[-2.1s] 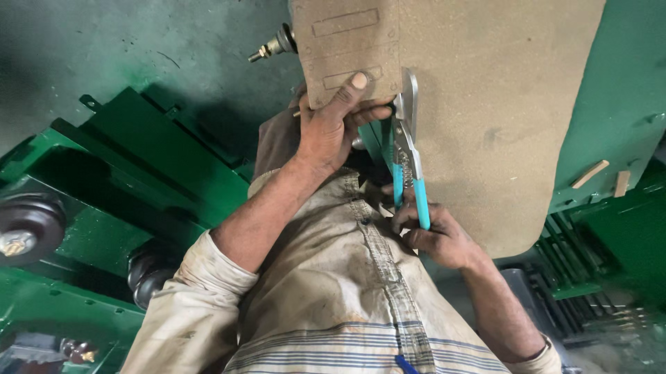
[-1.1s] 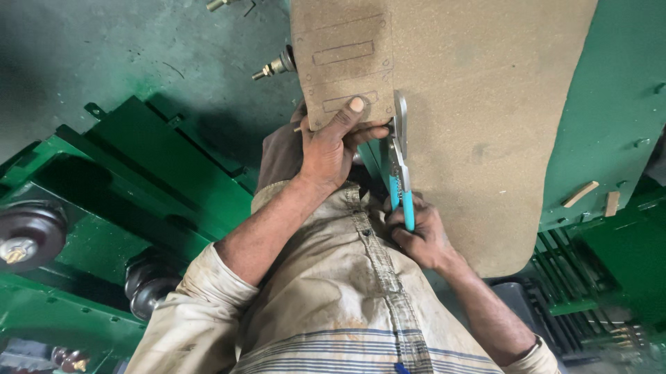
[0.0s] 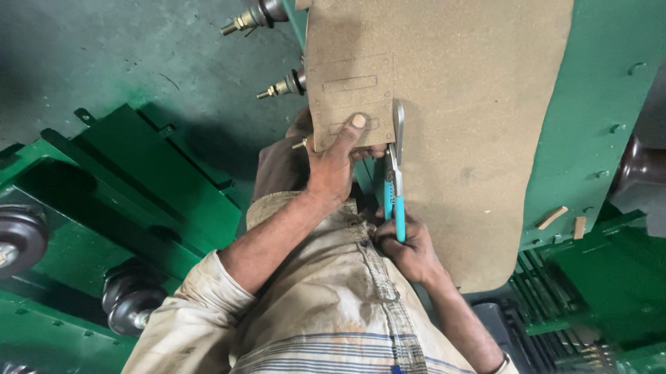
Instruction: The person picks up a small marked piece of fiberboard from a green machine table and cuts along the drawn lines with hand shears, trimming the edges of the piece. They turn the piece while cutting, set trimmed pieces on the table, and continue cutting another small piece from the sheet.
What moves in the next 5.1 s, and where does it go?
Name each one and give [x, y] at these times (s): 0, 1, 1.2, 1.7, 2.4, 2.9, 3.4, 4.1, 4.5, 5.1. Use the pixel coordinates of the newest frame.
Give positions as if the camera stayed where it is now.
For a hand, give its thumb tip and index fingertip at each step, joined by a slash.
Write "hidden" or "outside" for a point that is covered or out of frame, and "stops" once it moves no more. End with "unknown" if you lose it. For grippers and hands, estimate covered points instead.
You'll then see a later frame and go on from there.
hand shears with turquoise handles: [394, 171] [413, 164] [415, 163] [434, 149] [439, 135] [432, 122] [429, 174] [370, 211] [318, 189] [237, 152]
large rounded fiberboard sheet: [458, 125] [479, 114] [477, 114] [485, 100] [491, 97] [486, 100] [483, 125] [463, 142] [464, 142] [417, 160]
left hand: [359, 119]/[366, 115] [378, 129]/[383, 120] [382, 128]/[385, 120] [392, 132]/[396, 121] [399, 130]/[402, 120] [397, 124]/[401, 107] [306, 48]/[355, 46] [335, 36]/[347, 49] [328, 62]/[317, 71] [297, 73]/[309, 70]
right hand: [390, 244]/[380, 238] [402, 239]/[392, 233] [401, 229]/[397, 229] [419, 228]/[405, 219] [425, 216]/[415, 213] [417, 191]/[409, 194] [417, 249]/[408, 242] [327, 270]/[320, 261] [262, 235]/[256, 227] [151, 189]/[153, 179]

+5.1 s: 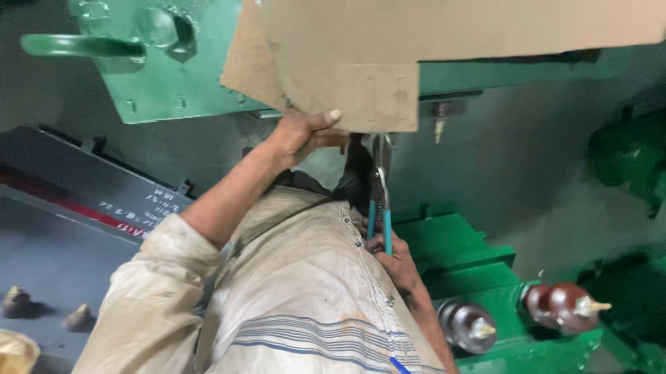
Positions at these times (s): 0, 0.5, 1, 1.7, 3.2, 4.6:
hand shears with turquoise handles: [380, 187] [346, 193] [358, 180] [356, 175] [346, 163] [342, 138]
large rounded fiberboard sheet: [458, 21] [369, 58] [339, 74] [333, 80] [395, 38] [419, 3]
left hand: [334, 114]/[340, 104] [337, 117]/[342, 116] [333, 115]/[339, 115] [333, 118]/[336, 115] [327, 106]/[330, 108] [314, 89]/[320, 93]
right hand: [373, 255]/[369, 250] [324, 260]/[319, 251] [340, 252]/[337, 248] [345, 252]/[335, 240] [333, 221]/[330, 219] [329, 198]/[325, 196]

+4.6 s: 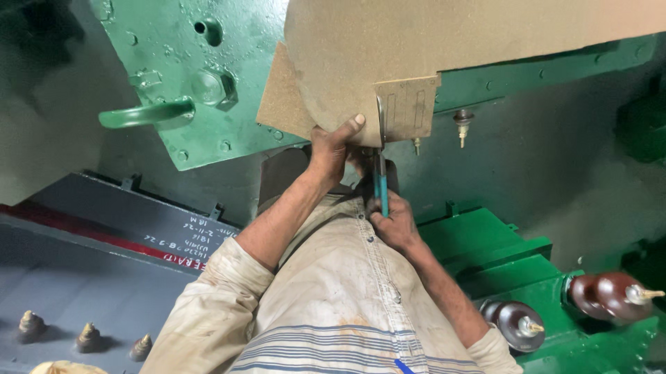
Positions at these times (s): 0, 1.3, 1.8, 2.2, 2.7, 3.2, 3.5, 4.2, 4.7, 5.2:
hand shears with turquoise handles: [381, 158] [426, 123] [458, 118] [404, 128] [360, 148] [357, 147] [357, 151] [355, 155] [359, 154] [357, 147]
large rounded fiberboard sheet: [447, 29] outside stops
small marked fiberboard piece: [407, 109] [409, 114] [417, 121] [333, 84] [325, 51] [325, 53] [332, 56] [331, 51] [337, 49] [336, 44]
left hand: [359, 120]/[360, 121] [400, 139]/[369, 111] [396, 138]/[400, 118] [311, 60]/[310, 40] [307, 54]/[310, 36] [311, 57]/[313, 35] [313, 57]/[317, 38] [314, 62]/[318, 34] [313, 63]/[321, 32] [313, 50]/[320, 35]
right hand: [375, 215]/[371, 214] [427, 194]/[420, 193] [448, 187]/[433, 180] [397, 201]/[385, 189] [358, 224]/[351, 215] [347, 233]/[339, 220] [348, 243]/[336, 227] [335, 245]/[323, 234] [337, 222]/[327, 214] [338, 208]/[332, 205]

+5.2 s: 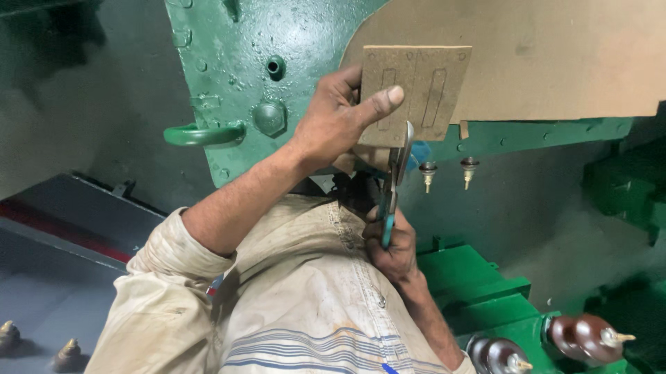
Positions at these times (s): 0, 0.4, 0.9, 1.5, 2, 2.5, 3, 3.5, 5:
hand shears with turquoise handles: [395, 182] [398, 185] [395, 185] [393, 182] [395, 189] [396, 181] [392, 175] [401, 149] [451, 188]
small marked fiberboard piece: [412, 93] [412, 115] [403, 119] [397, 126] [398, 147] [395, 154] [392, 148] hidden [402, 237]
small marked fiberboard rectangle: hidden hidden hidden hidden hidden hidden hidden [362, 111] [378, 118]
left hand: [394, 97]/[395, 83] [399, 120]/[401, 100] [389, 124]/[394, 110] [388, 116]/[389, 104] [390, 138]/[394, 128] [389, 146]/[391, 141] [385, 133]/[389, 122] [369, 95]/[372, 83] [408, 236]/[391, 199]
right hand: [372, 237]/[367, 234] [376, 244]/[364, 238] [375, 231]/[370, 232] [373, 240]/[366, 236] [378, 240]/[373, 239] [380, 238]/[374, 232] [381, 233]/[378, 229] [377, 213]/[372, 210] [423, 253]/[402, 235]

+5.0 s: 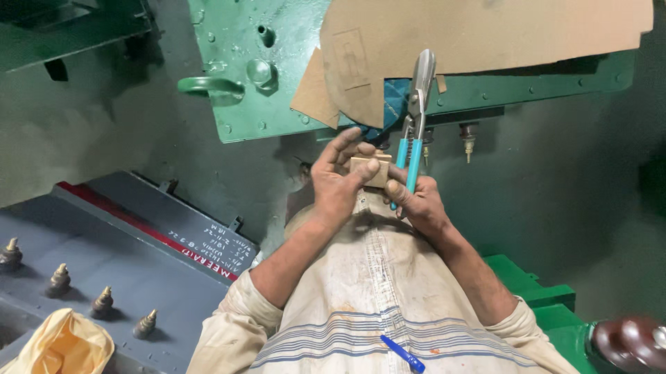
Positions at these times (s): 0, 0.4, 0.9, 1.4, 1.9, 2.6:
hand shears with turquoise handles: [415, 119] [394, 140] [349, 166] [337, 156] [332, 161] [341, 189]
small marked fiberboard piece: [370, 170] [339, 195] [316, 224] [309, 223] [305, 222] [276, 162]
left hand: [373, 166]/[358, 133] [335, 213]/[312, 160] [311, 234]/[316, 215] [303, 227]/[307, 203] [299, 221]/[301, 203] [266, 161]/[268, 149]
right hand: [390, 184]/[376, 175] [350, 204]/[354, 201] [319, 234]/[325, 223] [314, 225]/[319, 216] [311, 226]/[317, 210] [342, 238]/[341, 231]

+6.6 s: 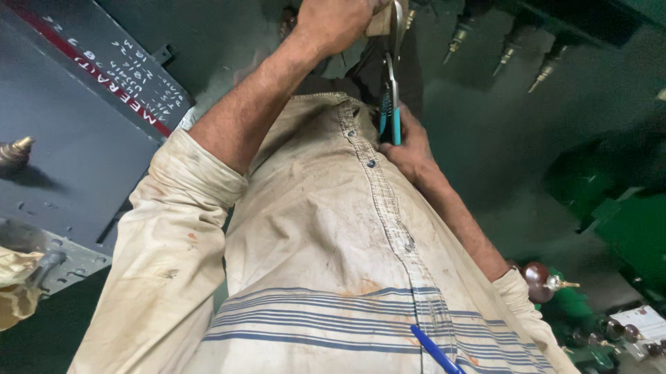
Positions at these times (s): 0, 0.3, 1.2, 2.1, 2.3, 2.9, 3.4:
hand shears with turquoise handles: [392, 78] [393, 80] [380, 100] [368, 111] [376, 98] [372, 95] [368, 92]
small marked fiberboard piece: [383, 18] [383, 15] [362, 45] outside [362, 13] [372, 27] [367, 33]
left hand: [376, 7]/[366, 10] [380, 0]/outside [355, 35]/[359, 22] outside outside [366, 12]/[350, 23] [359, 18]/[349, 23]
right hand: [379, 145]/[386, 101] [379, 137]/[385, 112] [383, 146]/[387, 129] [370, 167]/[363, 148] [368, 156]/[362, 143] [366, 152]/[359, 145] [354, 152]/[368, 142]

